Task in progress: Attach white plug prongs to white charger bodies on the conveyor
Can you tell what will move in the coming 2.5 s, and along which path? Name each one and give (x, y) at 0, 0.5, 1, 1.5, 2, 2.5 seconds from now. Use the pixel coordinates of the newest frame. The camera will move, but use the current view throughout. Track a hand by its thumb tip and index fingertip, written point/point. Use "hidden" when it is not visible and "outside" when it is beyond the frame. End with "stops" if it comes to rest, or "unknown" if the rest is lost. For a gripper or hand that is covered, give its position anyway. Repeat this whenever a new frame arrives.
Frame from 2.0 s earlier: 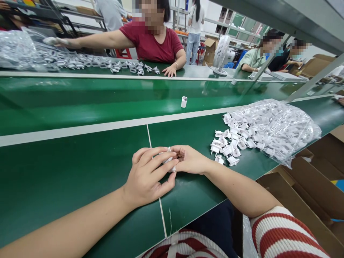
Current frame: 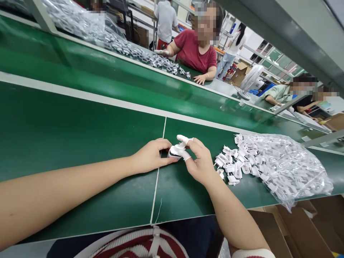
white plug prong cap: (176, 149) (173, 150) (173, 151) (173, 151) (174, 150) (177, 139)
right hand: (185, 151)/(176, 141) (183, 152)/(176, 146) (188, 156)/(178, 152) (186, 156)/(178, 152) (178, 153)/(183, 131) (171, 162)/(180, 141)

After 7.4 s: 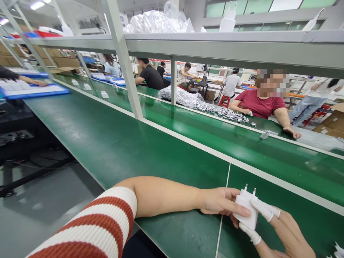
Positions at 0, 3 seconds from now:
left hand: (250, 217)/(254, 212) (231, 200)/(222, 198)

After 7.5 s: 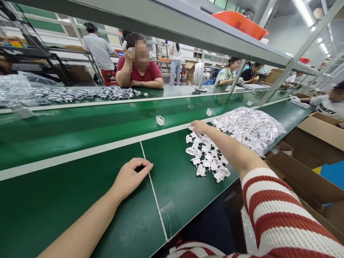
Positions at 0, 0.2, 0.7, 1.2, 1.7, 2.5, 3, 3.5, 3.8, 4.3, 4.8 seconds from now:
white charger body: (160, 120) (160, 120) (160, 120) (160, 120) (160, 120) (152, 141) (145, 170) (140, 175) (139, 177) stops
white plug prong cap: hidden (188, 133) (174, 149) (142, 195) (139, 195) (161, 153) (155, 154) (147, 171) (147, 172) (146, 174) (145, 175)
white plug prong cap: hidden hidden (179, 121) (179, 121) (188, 132) (178, 137) stops
left hand: (152, 164)/(150, 169) (153, 165)/(150, 170) (154, 162)/(151, 166) (166, 127)/(165, 120) (187, 134)/(185, 131) (147, 140)/(142, 132) (161, 175)/(155, 163) (161, 176)/(158, 174) (160, 175)/(157, 174) stops
right hand: (189, 129)/(190, 126) (187, 132)/(187, 131) (174, 148)/(171, 147) (148, 204)/(137, 194) (148, 203)/(139, 196) (159, 162)/(162, 149) (159, 157)/(160, 151) (155, 169)/(153, 163) (155, 169)/(148, 164) (157, 169)/(150, 168) (161, 168)/(151, 172)

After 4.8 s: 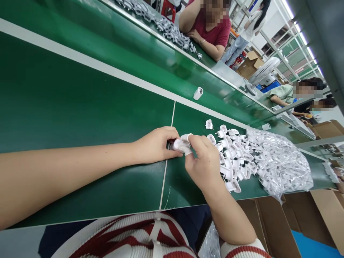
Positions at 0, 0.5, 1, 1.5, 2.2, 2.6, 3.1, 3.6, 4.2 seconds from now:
white charger body: (174, 146) (177, 147) (156, 71) (147, 66) stops
white plug prong cap: (179, 145) (182, 145) (157, 65) (147, 55) stops
white charger body: (198, 93) (198, 93) (198, 93) (186, 79) (189, 144) (180, 142) (176, 142) (177, 142) (186, 148)
white plug prong cap: (209, 125) (209, 125) (205, 126) (199, 127) (197, 132) (183, 138) (180, 140) (181, 140) (185, 142)
left hand: (185, 153)/(179, 150) (185, 154)/(181, 150) (167, 77)/(155, 75) (181, 88)/(175, 80) (184, 151)/(183, 140) (183, 149)/(182, 143) (183, 149)/(181, 144) (183, 148)/(182, 144) (185, 149)/(185, 141)
right hand: (192, 148)/(182, 145) (189, 149)/(183, 139) (200, 135)/(209, 123) (202, 135)/(201, 120) (195, 135)/(196, 123) (192, 140)/(185, 135) (188, 141)/(182, 138) (191, 143)/(183, 142) (192, 146)/(183, 139)

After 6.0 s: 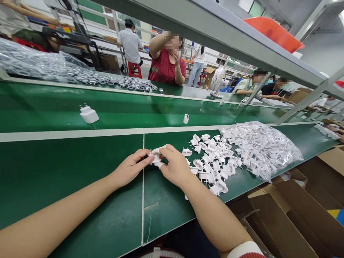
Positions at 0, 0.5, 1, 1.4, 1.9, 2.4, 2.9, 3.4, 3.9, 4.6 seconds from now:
white charger body: (186, 119) (186, 119) (186, 119) (186, 119) (167, 124) (154, 166) (151, 169) (151, 169) (152, 169) (145, 159)
white plug prong cap: (154, 157) (154, 156) (154, 152) (161, 143) (175, 137) (158, 149) (150, 164) (152, 165) (154, 164) (142, 148)
left hand: (153, 157)/(155, 160) (154, 156)/(156, 154) (151, 157)/(153, 152) (160, 117)/(156, 121) (170, 125)/(168, 125) (157, 175)/(156, 155) (153, 171)/(154, 165) (153, 171)/(153, 165) (154, 171)/(153, 165) (144, 158)/(147, 153)
right hand: (163, 162)/(155, 157) (164, 160)/(157, 156) (161, 155)/(158, 152) (169, 147)/(167, 143) (175, 138)/(178, 134) (160, 150)/(161, 142) (163, 167)/(152, 163) (165, 168)/(155, 163) (167, 167)/(156, 163) (146, 170)/(146, 146)

